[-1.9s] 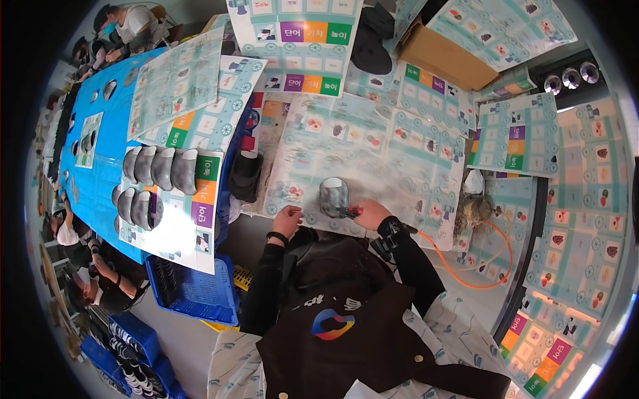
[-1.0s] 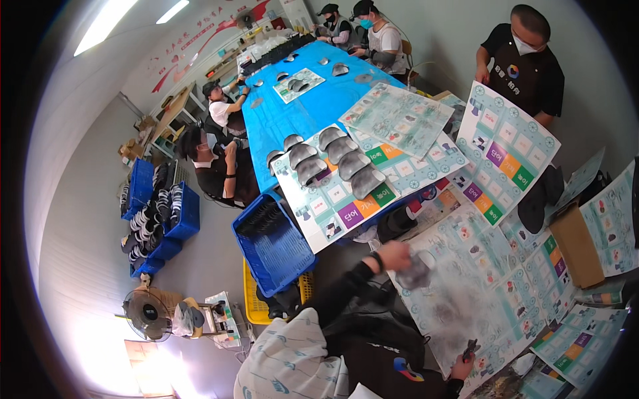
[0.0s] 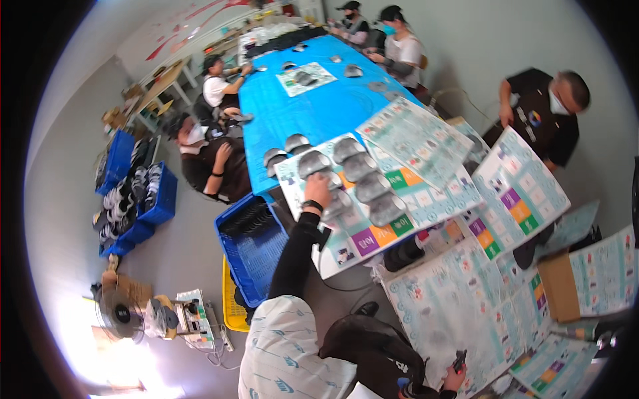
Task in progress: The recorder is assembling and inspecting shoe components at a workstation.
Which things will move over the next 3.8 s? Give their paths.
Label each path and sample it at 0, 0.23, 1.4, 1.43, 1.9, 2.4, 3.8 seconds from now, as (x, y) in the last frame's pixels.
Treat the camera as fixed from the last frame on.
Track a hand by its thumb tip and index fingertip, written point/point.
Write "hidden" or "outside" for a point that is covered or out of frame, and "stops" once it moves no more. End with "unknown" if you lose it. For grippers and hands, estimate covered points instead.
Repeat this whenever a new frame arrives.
curved shoe toe cap: (336, 203) (324, 206) stops
spray gun with red handle: (459, 361) (462, 353) (464, 331) (463, 331) (454, 321) (459, 331) (443, 306)
left hand: (324, 186)/(330, 176) (340, 195)/(351, 185) (345, 240)/(372, 228) (348, 243)/(372, 229) (456, 357)/(478, 316) (220, 290)/(216, 277) (292, 314)/(285, 308)
right hand: (450, 368)/(458, 362) (452, 359)/(460, 351) (455, 339)/(464, 327) (455, 338)/(463, 328) (446, 327)/(449, 322) (449, 338)/(454, 327) (438, 316)/(440, 308)

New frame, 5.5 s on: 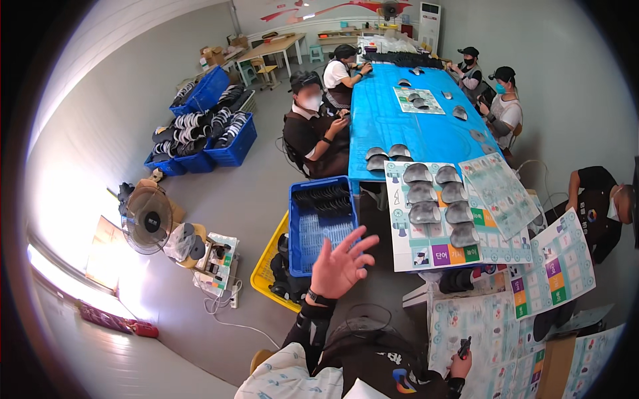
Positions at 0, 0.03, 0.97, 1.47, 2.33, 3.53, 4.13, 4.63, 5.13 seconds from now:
spray gun with red handle: (464, 348) (464, 347) (465, 347) (466, 347) (465, 351) (458, 363) (464, 359) (469, 356) (471, 358)
left hand: (325, 237)/(364, 231) (320, 232)/(360, 224) (319, 244)/(332, 234) (324, 244)/(336, 234) (334, 244)/(347, 234) (359, 246)/(371, 240) (420, 393)/outside (448, 391)/(461, 381) (469, 277)/(485, 291)
right hand: (456, 355)/(460, 350) (456, 354)/(460, 350) (457, 352)/(460, 349) (457, 353)/(461, 349) (458, 356)/(461, 353) (453, 367)/(457, 365) (456, 369)/(460, 363) (459, 362)/(464, 355) (462, 363)/(466, 356)

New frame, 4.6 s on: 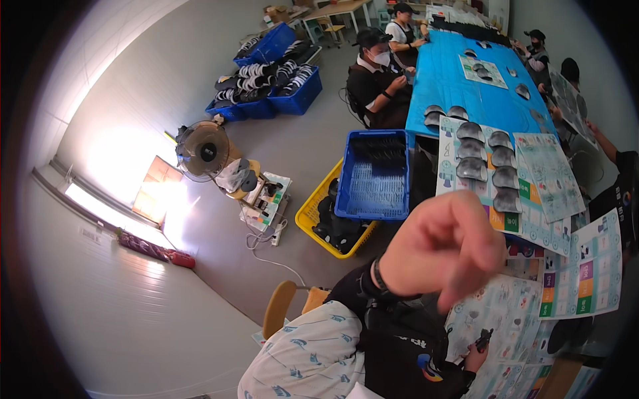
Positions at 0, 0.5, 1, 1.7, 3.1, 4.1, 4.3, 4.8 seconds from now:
curved shoe toe cap: hidden hidden hidden hidden (518, 269) (476, 326) stops
spray gun with red handle: (483, 340) (485, 343) (487, 343) (487, 347) (473, 366) (477, 348) (473, 346) (471, 349)
left hand: (447, 265)/(465, 265) (499, 204)/(515, 229) (490, 214)/(488, 247) (497, 221)/(495, 252) (512, 257)/(515, 255) (448, 311)/(454, 308) (424, 280)/(424, 278) (447, 280)/(448, 281)
right hand: (473, 343)/(479, 337) (474, 346)/(481, 340) (476, 346)/(484, 341) (476, 348)/(483, 344) (462, 370)/(471, 368) (473, 348)/(475, 350) (470, 347)/(471, 347) (465, 351)/(468, 352)

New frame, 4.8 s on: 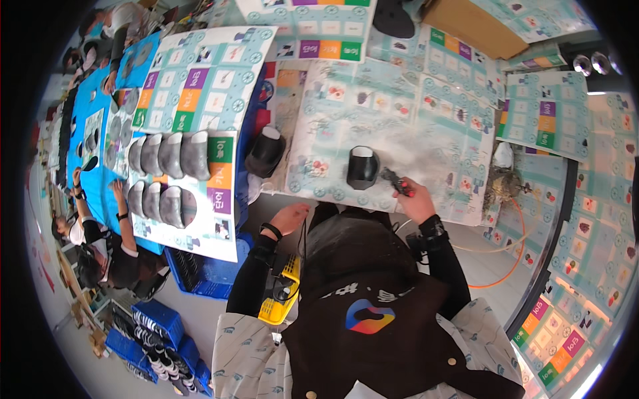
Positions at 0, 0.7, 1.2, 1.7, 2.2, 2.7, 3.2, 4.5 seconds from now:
spray gun with red handle: (395, 182) (404, 180) (387, 178) (415, 180) (407, 176) (406, 184) (395, 185) (386, 175)
left hand: (307, 212)/(308, 206) (308, 275)/(308, 273) (308, 315)/(304, 316) (326, 304)/(322, 301) (259, 248)/(258, 243) (324, 189)/(326, 183) (307, 229)/(309, 221) (355, 168)/(351, 162)
right hand: (397, 192)/(399, 183) (409, 194)/(400, 184) (393, 191)/(386, 183) (418, 192)/(413, 183) (410, 189)/(405, 180) (410, 197)/(404, 188) (401, 197)/(397, 191) (392, 181)/(391, 175)

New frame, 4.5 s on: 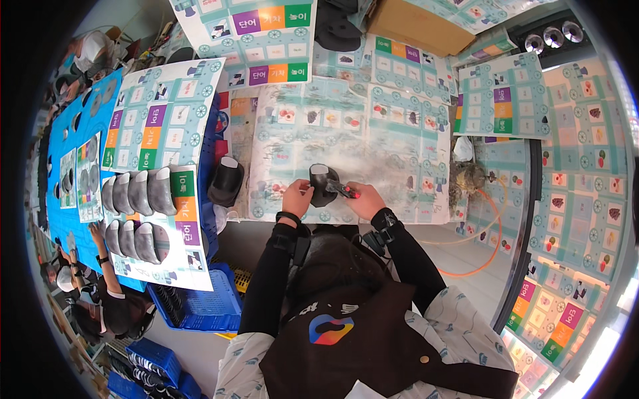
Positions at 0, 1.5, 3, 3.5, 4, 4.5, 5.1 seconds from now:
spray gun with red handle: (341, 189) (345, 195) (336, 185) (336, 193) (339, 190) (334, 195) (370, 185)
left hand: (312, 186)/(308, 181) (312, 184)/(307, 180) (284, 186)/(281, 184) (280, 187)/(279, 184) (280, 181)/(280, 179) (281, 183)/(281, 182) (309, 186)/(303, 187)
right hand: (347, 194)/(346, 187) (351, 205)/(346, 195) (339, 191)/(336, 183) (338, 198)/(333, 187) (341, 199)/(338, 188) (339, 199)/(332, 190) (368, 195)/(368, 190)

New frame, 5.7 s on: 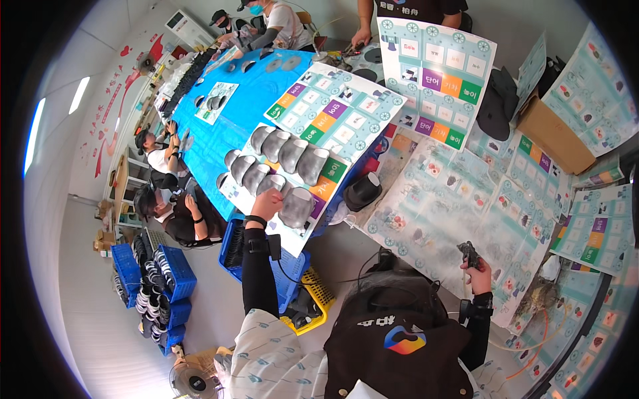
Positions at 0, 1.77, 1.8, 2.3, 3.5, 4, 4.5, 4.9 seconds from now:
curved shoe toe cap: (296, 207) (286, 201) (286, 201) (286, 201) (286, 201) (286, 204) (281, 203) (277, 205)
spray gun with red handle: (469, 255) (482, 271) (481, 270) (484, 274) (496, 297) (512, 291) stops
left hand: (282, 201)/(279, 196) (349, 237)/(349, 235) (350, 236)/(350, 234) (378, 208)/(375, 200) (282, 247)/(289, 245) (274, 240)/(281, 238) (288, 231)/(291, 226) (289, 234)/(292, 230)
right hand: (469, 267)/(468, 257) (477, 280)/(479, 274) (477, 280)/(479, 273) (477, 282)/(481, 275) (491, 299)/(496, 300) (494, 267)/(504, 260) (348, 208)/(351, 206) (331, 205)/(327, 199)

